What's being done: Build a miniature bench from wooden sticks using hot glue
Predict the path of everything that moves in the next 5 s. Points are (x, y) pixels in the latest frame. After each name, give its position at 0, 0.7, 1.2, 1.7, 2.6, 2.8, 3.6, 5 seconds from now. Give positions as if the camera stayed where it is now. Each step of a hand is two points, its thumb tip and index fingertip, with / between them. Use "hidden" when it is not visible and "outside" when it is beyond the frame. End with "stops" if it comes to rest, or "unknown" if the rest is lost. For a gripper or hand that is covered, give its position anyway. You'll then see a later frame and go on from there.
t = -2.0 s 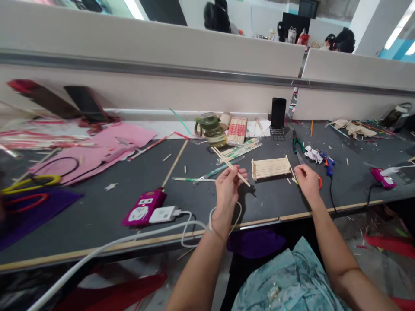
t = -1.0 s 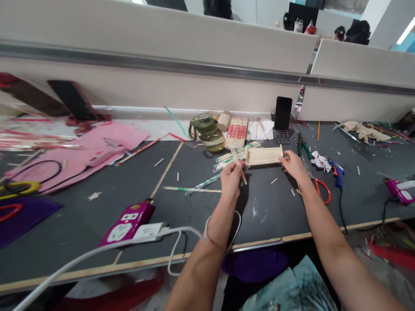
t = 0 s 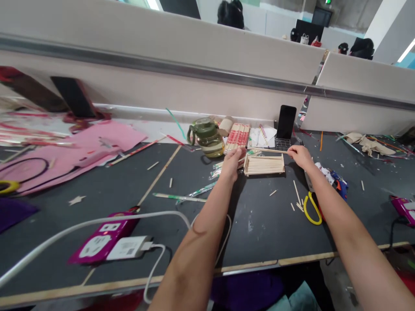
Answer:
left hand: (245, 148)/(245, 151) (247, 157)/(245, 156) stops
right hand: (290, 153)/(287, 156) (284, 156)/(282, 159) (283, 156)/(281, 158) (283, 155)/(280, 158) (282, 156)/(279, 158) (283, 152)/(281, 153) stops

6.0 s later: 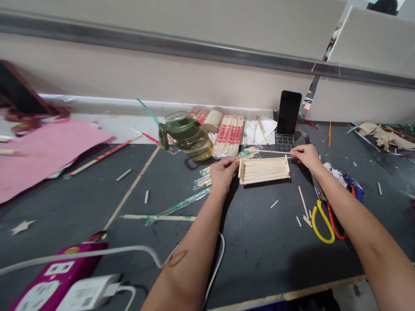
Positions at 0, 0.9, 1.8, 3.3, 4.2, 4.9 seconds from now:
long wooden stick: (270, 151) (263, 154) (263, 153) (263, 153) (249, 140) (232, 132)
long wooden stick: (250, 155) (261, 157) (262, 156) (262, 156) (264, 157) hidden
right hand: (291, 153)/(288, 154) (287, 150)/(283, 151) (287, 150)/(283, 152) (287, 150)/(284, 152) (250, 120)/(254, 122) (237, 151)/(241, 156)

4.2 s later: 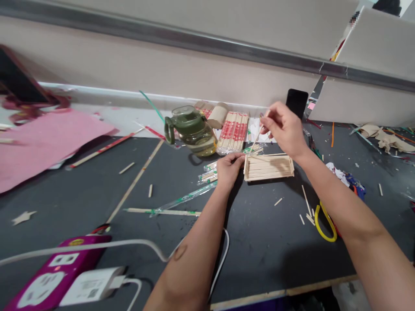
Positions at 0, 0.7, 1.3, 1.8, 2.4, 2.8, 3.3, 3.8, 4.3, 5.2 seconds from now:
long wooden stick: (257, 136) (239, 128) (238, 126) (238, 125) (237, 128) (244, 129) (251, 129) (252, 124) (252, 125) (253, 128)
right hand: (259, 117)/(263, 119) (243, 148)/(247, 152) (243, 145)/(246, 152) (243, 145)/(246, 151) (245, 149)/(247, 152) (247, 151)/(248, 153) (247, 151)/(247, 151) (245, 148)/(248, 148) (243, 151)/(248, 149) (239, 155)/(247, 151)

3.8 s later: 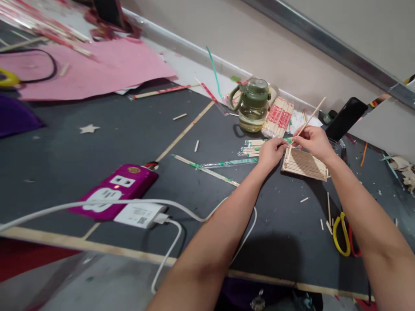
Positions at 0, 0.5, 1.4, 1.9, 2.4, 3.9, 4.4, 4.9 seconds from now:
long wooden stick: (309, 119) (310, 120) (312, 124) (312, 123) (312, 122) (366, 184) (364, 209) (356, 214)
left hand: (285, 145)/(289, 146) (286, 145)/(290, 146) (287, 145)/(291, 146) (286, 145)/(290, 146) (286, 145)/(290, 146) (329, 185)/(333, 179) (334, 204)/(339, 203) (327, 216)/(327, 218)
right hand: (292, 139)/(294, 139) (291, 141)/(294, 140) (288, 143)/(294, 142) (288, 143)/(294, 142) (290, 142)/(294, 143) (337, 180)/(330, 176) (339, 202)/(331, 197) (336, 217)/(328, 210)

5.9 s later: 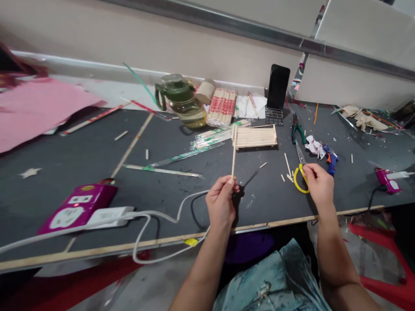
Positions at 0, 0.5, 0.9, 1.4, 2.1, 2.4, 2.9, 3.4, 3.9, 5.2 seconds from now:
long wooden stick: (234, 154) (248, 149) (265, 164) (259, 152) (260, 155) (263, 155) (268, 156) (276, 152) (279, 160) (287, 156)
short wooden stick: (288, 166) (279, 164) (278, 170) (265, 177) (265, 172) (265, 173) (266, 174) (267, 175) (269, 183) (270, 175)
left hand: (235, 179)/(233, 179) (246, 174)/(245, 173) (247, 178)/(251, 180) (259, 176)/(259, 176) (265, 176)/(264, 175) (266, 178)/(264, 176) (268, 179)/(266, 177) (268, 178)/(268, 178) (274, 181)/(274, 182) (272, 175)/(274, 175)
right hand: (306, 167)/(303, 168) (278, 164)/(278, 169) (277, 176)/(278, 176) (264, 183)/(265, 185) (262, 179)/(265, 181) (263, 179)/(265, 181) (263, 179)/(266, 183) (263, 179)/(267, 175) (269, 169)/(271, 174) (274, 164)/(274, 167)

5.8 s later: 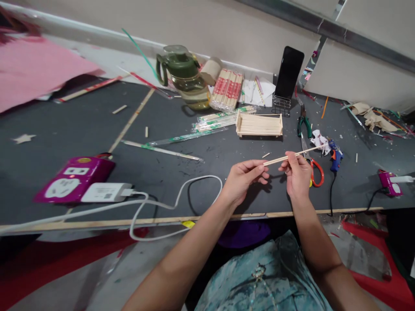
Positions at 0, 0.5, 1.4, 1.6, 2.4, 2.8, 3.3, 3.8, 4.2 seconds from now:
long wooden stick: (294, 155) (295, 156) (292, 152) (290, 154) (293, 149) (293, 146) (294, 140) (267, 154) (258, 154)
short wooden stick: (276, 162) (276, 161) (278, 165) (275, 168) (277, 161) (280, 156) (283, 150) (311, 130) (290, 104)
left hand: (270, 167)/(269, 164) (269, 165)/(269, 161) (274, 171)/(273, 174) (272, 176)/(275, 175) (271, 169)/(269, 167) (274, 163)/(273, 164) (275, 159)/(275, 159) (244, 160)/(247, 164) (256, 120)/(260, 121)
right hand: (289, 153)/(286, 154) (288, 154)/(285, 156) (280, 157)/(279, 160) (280, 156)/(280, 160) (283, 152)/(281, 155) (278, 152)/(277, 155) (278, 148)/(278, 151) (319, 123)/(316, 128) (289, 101)/(285, 104)

